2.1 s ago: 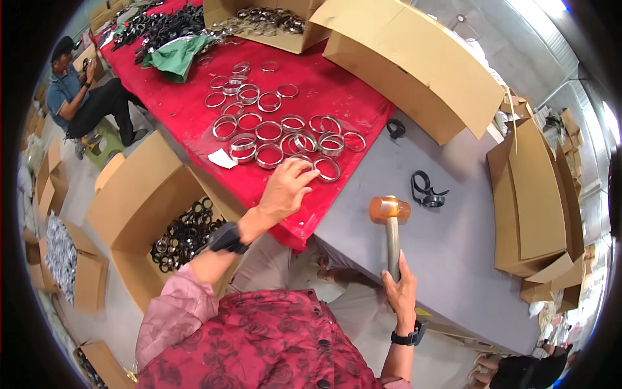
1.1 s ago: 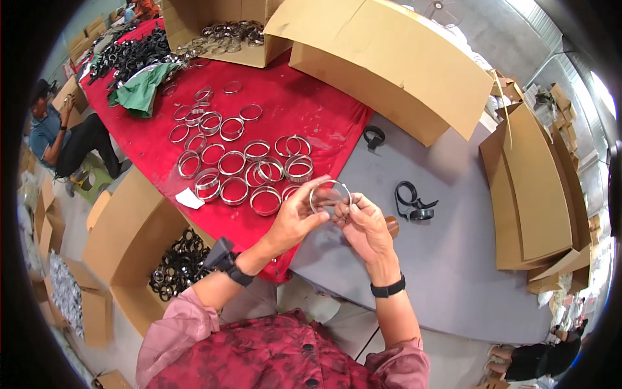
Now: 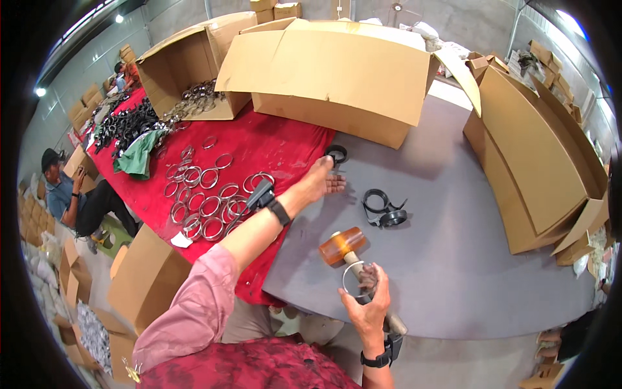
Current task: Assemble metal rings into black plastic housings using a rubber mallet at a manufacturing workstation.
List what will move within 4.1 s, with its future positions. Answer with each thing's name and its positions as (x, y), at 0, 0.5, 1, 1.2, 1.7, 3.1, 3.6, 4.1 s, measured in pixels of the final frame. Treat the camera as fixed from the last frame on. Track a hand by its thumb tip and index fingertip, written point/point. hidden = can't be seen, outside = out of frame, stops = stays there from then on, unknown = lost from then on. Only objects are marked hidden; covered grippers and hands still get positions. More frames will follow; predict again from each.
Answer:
shiny metal ring: (359, 279) (363, 284) (312, 292) (314, 297) (273, 323) (253, 331) (256, 329) (260, 328)
black plastic ring housing: (335, 155) (337, 183) (292, 314) (292, 313) (274, 316) (252, 329) (257, 328) (260, 327)
left hand: (332, 158)/(332, 161) (323, 203)/(324, 212) (289, 344)/(305, 345) (295, 341)/(305, 327) (255, 318)/(273, 312) (233, 320)/(262, 324) (242, 324)/(261, 327) (250, 321)/(261, 328)
right hand: (340, 289)/(374, 263) (344, 297)/(371, 263) (292, 303)/(322, 275) (290, 305)/(326, 281) (274, 339)/(281, 302) (259, 346)/(257, 312) (263, 346)/(259, 311) (265, 345)/(263, 310)

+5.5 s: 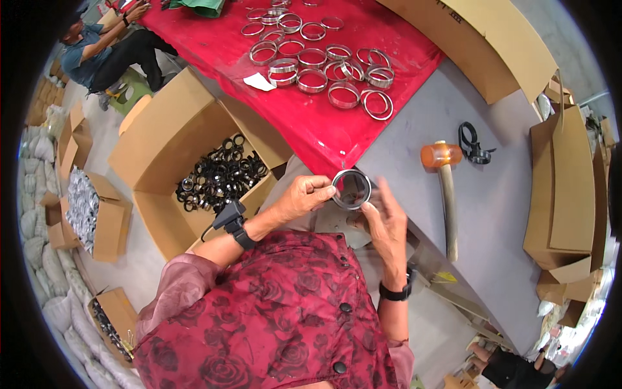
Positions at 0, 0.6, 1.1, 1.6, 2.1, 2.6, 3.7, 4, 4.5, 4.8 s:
orange rubber mallet: (445, 173) (438, 173) (379, 146) (377, 131) (457, 197) (368, 122) (432, 181) (447, 180) (453, 177) (453, 177)
shiny metal ring: (351, 189) (343, 145) (351, 149) (349, 149) (348, 148) (349, 153) (221, 159) hidden hidden hidden
black plastic ring housing: (349, 189) (342, 148) (348, 152) (346, 152) (346, 150) (347, 155) (219, 159) hidden hidden hidden
shiny metal ring: (377, 104) (377, 104) (377, 104) (377, 104) (377, 104) (377, 104) (377, 104) (377, 104) (381, 113) (374, 136)
black plastic ring housing: (479, 156) (479, 156) (479, 156) (479, 156) (479, 156) (479, 156) (479, 156) (479, 156) (478, 158) (448, 139)
left hand: (335, 190)/(335, 195) (330, 159)/(323, 158) (326, 167)/(319, 160) (328, 171)/(319, 165) (329, 171)/(320, 166) (331, 175)/(324, 168) (225, 155)/(223, 152) (350, 134)/(360, 121) (371, 133)/(385, 125) (366, 148)/(373, 139)
right hand: (372, 203)/(386, 178) (427, 211)/(432, 188) (388, 226)/(411, 195) (383, 222)/(400, 175) (387, 249)/(421, 225) (384, 203)/(402, 155) (415, 238)/(436, 209) (445, 231)/(460, 207) (480, 165)/(490, 147) (461, 139)/(462, 122)

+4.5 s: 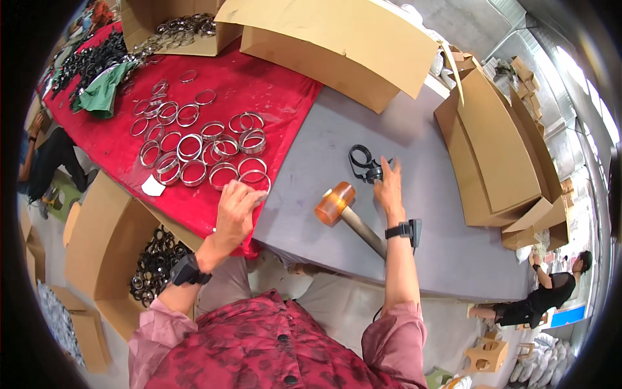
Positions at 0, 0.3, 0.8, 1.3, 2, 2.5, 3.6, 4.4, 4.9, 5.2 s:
shiny metal ring: (255, 183) (257, 206) (254, 205) (257, 244) (260, 263) (267, 251) (253, 258) (246, 268) (240, 276) (237, 280)
black plastic ring housing: (375, 173) (335, 172) (308, 202) (270, 243) (255, 251) (230, 240) (242, 248) (249, 261) (240, 273) (238, 276)
left hand: (254, 204)/(262, 193) (256, 218)/(257, 208) (238, 207)/(243, 200) (244, 243)/(252, 240) (250, 274)/(254, 248) (235, 257)/(226, 249) (240, 257)/(245, 250) (240, 282)/(240, 243) (228, 283)/(241, 252) (228, 283)/(239, 253)
right hand: (379, 178)/(383, 157) (347, 167)/(343, 150) (304, 189)/(295, 176) (275, 231)/(282, 227) (277, 252)/(265, 251) (285, 250)/(280, 252) (268, 275)/(264, 259) (257, 285)/(252, 238) (249, 294)/(237, 247) (248, 297)/(233, 252)

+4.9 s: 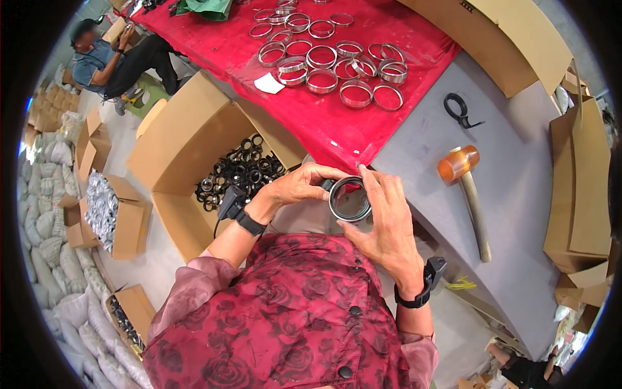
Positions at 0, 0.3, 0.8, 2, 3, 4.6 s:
shiny metal ring: (351, 198) (346, 201) (349, 197) (354, 198) (355, 198) (361, 187)
black plastic ring housing: (347, 195) (343, 199) (346, 194) (351, 196) (352, 196) (359, 186)
left hand: (330, 203)/(353, 176) (329, 202)/(352, 175) (333, 202)/(352, 172) (332, 206)/(353, 175) (336, 196)/(353, 178) (344, 193)/(355, 169)
right hand: (349, 222)/(365, 164) (346, 225)/(359, 168) (343, 215)/(365, 167) (349, 217)/(368, 172) (351, 217)/(368, 173) (370, 194)/(376, 171)

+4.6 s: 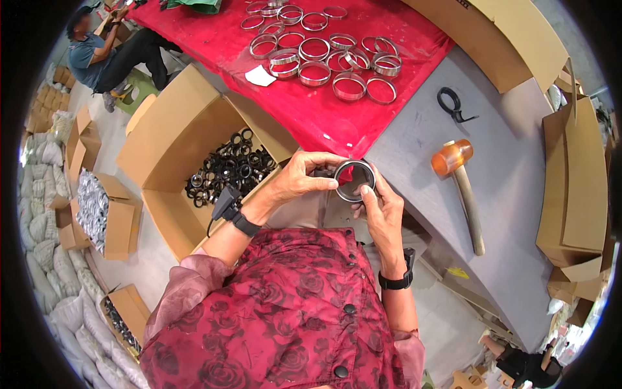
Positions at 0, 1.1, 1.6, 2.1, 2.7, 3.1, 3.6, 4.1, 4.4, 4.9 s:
orange rubber mallet: (460, 174) (457, 174) (488, 160) (378, 121) (401, 149) (377, 164) (370, 93) (440, 164) (469, 183) (461, 184)
shiny metal ring: (355, 181) (348, 138) (349, 137) (355, 139) (355, 140) (352, 140) (351, 140) (281, 164) hidden hidden
black plastic ring housing: (353, 180) (346, 140) (347, 140) (353, 142) (353, 143) (349, 143) (349, 143) (278, 165) hidden hidden
black plastic ring housing: (450, 102) (450, 102) (450, 102) (450, 102) (450, 102) (450, 102) (450, 102) (450, 102) (450, 102) (428, 100)
left hand: (337, 187)/(348, 162) (336, 162)/(329, 147) (335, 165)/(325, 156) (338, 163)/(328, 155) (342, 166)/(329, 157) (338, 163)/(329, 154) (340, 163)/(331, 154) (259, 174)/(257, 166) (273, 147)/(273, 137) (380, 157)/(386, 151)
right hand: (363, 188)/(369, 164) (457, 199)/(469, 186) (437, 219)/(491, 190) (389, 192)/(401, 150) (388, 208)/(406, 165) (390, 218)/(417, 179) (396, 179)/(418, 126) (428, 218)/(446, 184) (468, 194)/(485, 170) (451, 130)/(448, 128)

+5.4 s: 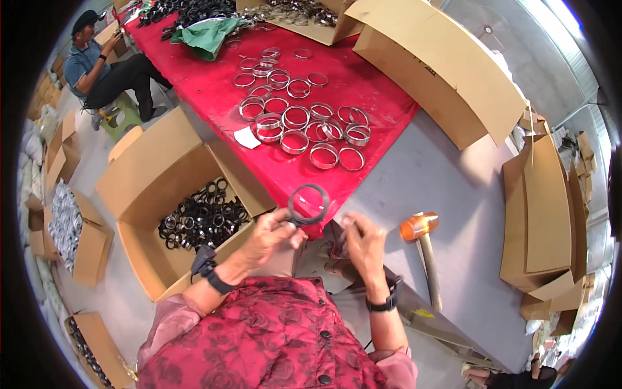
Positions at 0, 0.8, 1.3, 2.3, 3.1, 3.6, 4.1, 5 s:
shiny metal ring: (351, 159) (318, 217) (307, 222) (319, 232) (312, 235) (314, 241) (315, 243) (318, 248)
black plastic ring housing: (308, 205) (313, 210) (310, 222) (307, 218) (310, 236) (312, 243) (313, 244) (316, 248)
left hand: (296, 228)/(307, 223) (306, 225)/(303, 226) (302, 228)/(294, 236) (298, 230)/(290, 238) (303, 244)/(298, 240) (293, 235)/(303, 242) (293, 239)/(305, 247) (299, 245)/(303, 243)
right hand: (346, 221)/(345, 216) (346, 217)/(336, 218) (309, 250)/(329, 206) (313, 247)/(336, 217) (308, 253)/(333, 223) (308, 257)/(325, 225) (302, 257)/(333, 232) (304, 260)/(334, 227)

